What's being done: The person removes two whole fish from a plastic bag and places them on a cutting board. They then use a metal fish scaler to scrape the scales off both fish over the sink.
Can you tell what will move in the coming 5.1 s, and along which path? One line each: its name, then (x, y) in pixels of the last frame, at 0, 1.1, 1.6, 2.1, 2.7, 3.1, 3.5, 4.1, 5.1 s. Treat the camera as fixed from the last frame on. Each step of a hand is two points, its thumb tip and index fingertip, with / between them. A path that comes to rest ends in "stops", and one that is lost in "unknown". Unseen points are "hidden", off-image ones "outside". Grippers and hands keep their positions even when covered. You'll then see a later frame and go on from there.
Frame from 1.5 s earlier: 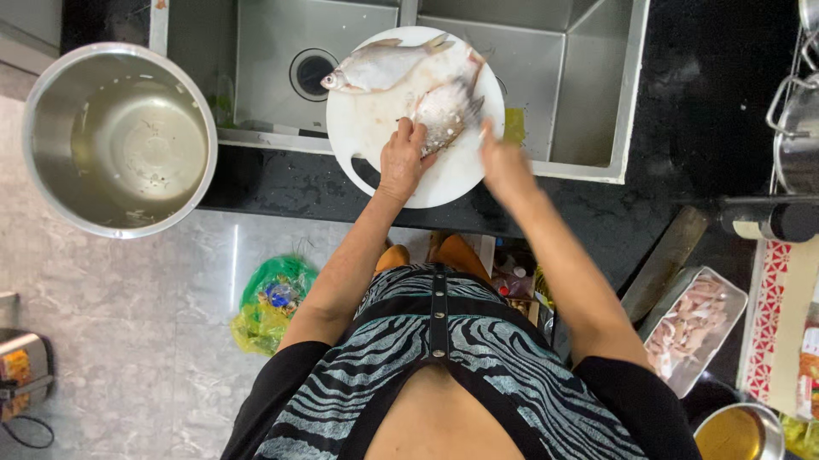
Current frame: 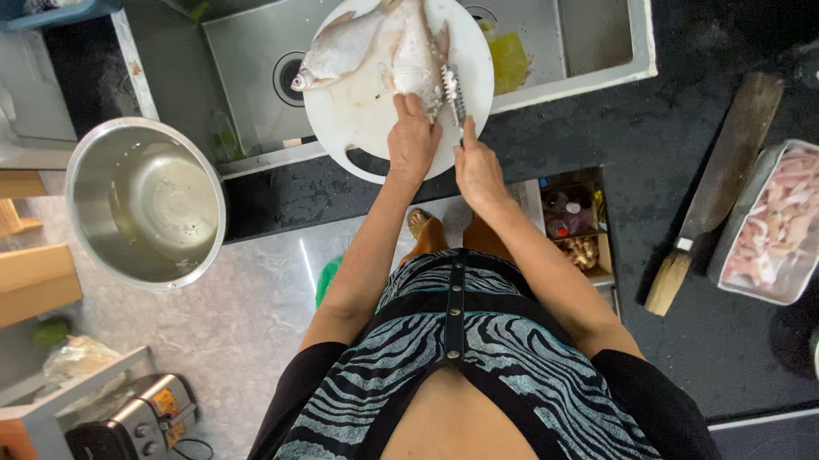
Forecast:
whole silver fish: (415, 61) (422, 53) (419, 56) (422, 94) (424, 78) (426, 64) stops
metal fish scaler: (454, 100) (452, 66) (459, 68) (461, 56) (457, 71) (446, 88) (450, 92) (451, 108) (459, 112)
left hand: (434, 123)/(415, 105) (433, 113)/(422, 104) (431, 120)/(418, 103) (406, 124)/(404, 127) (439, 121)/(425, 77) (441, 121)/(419, 79) (443, 118)/(415, 83) (441, 117)/(410, 80) (438, 115)/(407, 73)
right hand: (459, 153)/(473, 121) (468, 135)/(468, 93) (473, 120)/(476, 80) (488, 103)/(487, 62) (467, 120)/(474, 80) (459, 134)/(466, 99) (460, 138)/(466, 100) (465, 158)/(468, 121) (470, 154)/(470, 118)

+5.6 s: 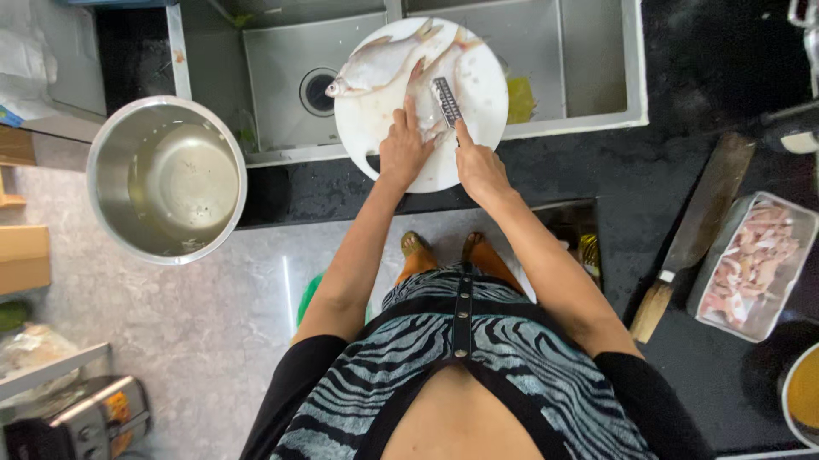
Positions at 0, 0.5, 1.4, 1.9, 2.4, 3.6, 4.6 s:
whole silver fish: (434, 92) (431, 75) (434, 77) (435, 80) (438, 76) (435, 82) (430, 70)
metal fish scaler: (449, 107) (439, 106) (458, 59) (437, 65) (435, 66) (432, 66) (416, 81)
left hand: (439, 137)/(411, 89) (433, 129)/(399, 90) (430, 124)/(401, 89) (429, 120)/(403, 90) (436, 120)/(407, 87) (427, 125)/(404, 101) (404, 120)/(391, 105)
right hand: (464, 159)/(468, 128) (453, 151)/(458, 115) (472, 111)/(470, 77) (474, 77)/(460, 64) (470, 76)/(463, 76) (461, 93)/(448, 67) (449, 121)/(436, 90)

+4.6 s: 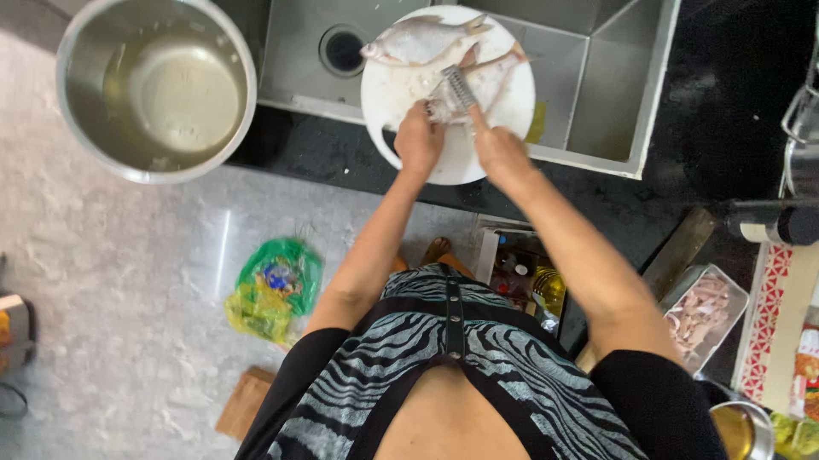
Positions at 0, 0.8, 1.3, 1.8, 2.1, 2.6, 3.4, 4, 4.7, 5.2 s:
whole silver fish: (473, 89) (446, 89) (440, 92) (433, 91) (433, 92) (431, 92) (437, 100) (434, 96) (427, 93) (436, 87)
metal fish scaler: (462, 93) (416, 79) (406, 75) (399, 68) (408, 76) (435, 82) (432, 95) (425, 81) (453, 99) (438, 93)
left hand: (434, 126)/(427, 108) (406, 99)/(396, 89) (395, 95)/(393, 78) (388, 89)/(387, 74) (390, 89)/(388, 73) (395, 90)/(386, 81) (395, 96)/(388, 85) (392, 94)/(383, 82) (394, 97)/(398, 71) (390, 93)/(401, 67)
right hand: (479, 139)/(475, 108) (420, 128)/(428, 97) (427, 124)/(429, 91) (425, 111)/(424, 81) (426, 111)/(426, 83) (418, 137)/(433, 111) (422, 143)/(432, 112) (415, 134)/(420, 97) (442, 147)/(459, 119) (411, 146)/(431, 115)

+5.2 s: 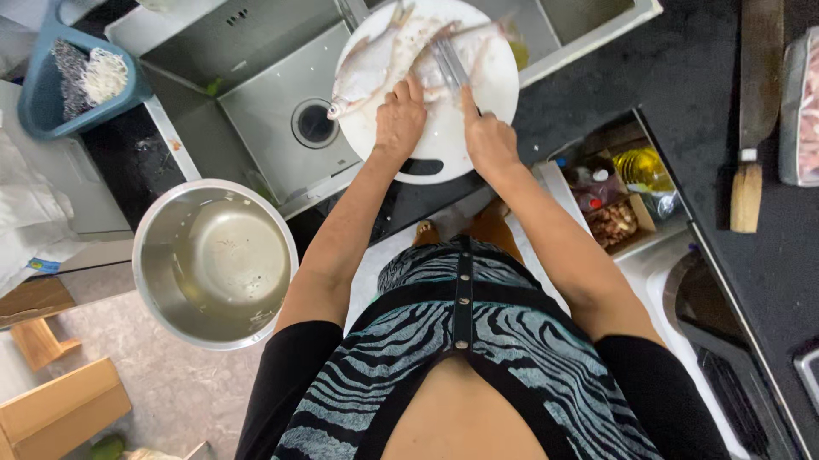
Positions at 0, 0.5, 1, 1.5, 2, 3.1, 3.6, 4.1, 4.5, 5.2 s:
whole silver fish: (447, 61) (439, 59) (442, 56) (441, 61) (441, 52) (433, 46) (429, 39) (434, 44) (423, 42) (452, 66)
metal fish scaler: (453, 69) (446, 71) (453, 71) (476, 53) (453, 70) (429, 43) (431, 37) (430, 49) (424, 53) (494, 63)
left hand: (413, 106)/(404, 77) (416, 102)/(398, 75) (415, 95)/(398, 75) (411, 99)/(404, 69) (423, 91)/(407, 62) (425, 85)/(410, 75) (419, 82)/(405, 71) (419, 81)/(405, 76) (420, 86)/(404, 81) (426, 106)/(415, 96)
right hand: (467, 136)/(463, 95) (458, 136)/(455, 94) (462, 143)/(457, 99) (474, 111)/(483, 77) (466, 125)/(471, 82) (455, 115)/(447, 68) (454, 112)/(444, 64) (454, 108)/(449, 64) (454, 117)/(441, 74) (493, 117)/(500, 86)

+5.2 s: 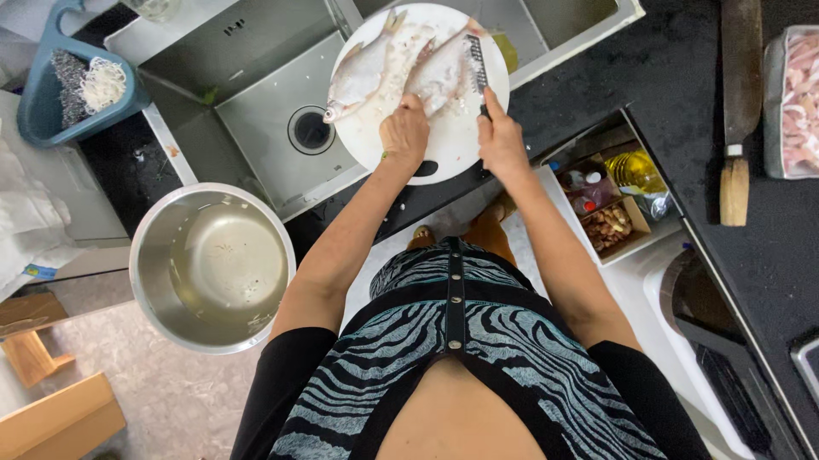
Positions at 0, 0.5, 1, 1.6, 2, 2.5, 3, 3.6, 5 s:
whole silver fish: (439, 73) (440, 67) (426, 59) (437, 49) (431, 58) (433, 64) (450, 75) (467, 67) (468, 62)
metal fish scaler: (479, 70) (462, 114) (457, 88) (433, 85) (416, 88) (467, 14) (498, 57) (474, 102) (509, 95)
left hand: (414, 111)/(403, 102) (431, 118)/(428, 67) (417, 114)/(431, 83) (420, 107)/(417, 96) (410, 107)/(391, 88) (412, 108)/(393, 90) (426, 142)/(427, 113) (445, 131)/(436, 100) (440, 119)/(434, 96)
right hand: (478, 123)/(485, 93) (466, 162)/(477, 129) (467, 137)/(474, 102) (470, 123)/(459, 86) (464, 111)/(441, 82) (510, 72)/(492, 34) (531, 109)/(523, 70) (511, 146)/(503, 110) (536, 137)/(531, 102)

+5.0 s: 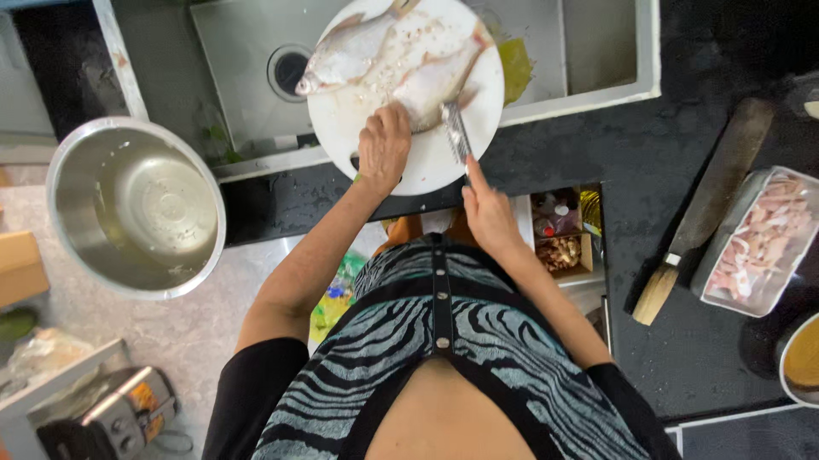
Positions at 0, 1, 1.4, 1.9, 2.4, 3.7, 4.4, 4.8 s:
whole silver fish: (433, 87) (421, 78) (419, 80) (410, 87) (414, 77) (394, 69) (352, 76) (369, 85)
metal fish scaler: (457, 135) (443, 138) (436, 145) (460, 106) (443, 58) (534, 93) (493, 100) (474, 117)
left hand: (389, 130)/(389, 106) (398, 129)/(393, 114) (396, 128)/(392, 110) (401, 137)/(391, 101) (402, 135)/(411, 110) (381, 109)/(378, 88) (336, 114)/(331, 91) (323, 98)/(311, 84)
right hand: (467, 185)/(474, 150) (453, 180)/(457, 150) (456, 182)/(458, 149) (462, 144)/(463, 111) (456, 123)/(456, 92) (532, 154)/(541, 118) (499, 159)/(506, 122) (482, 175)/(485, 136)

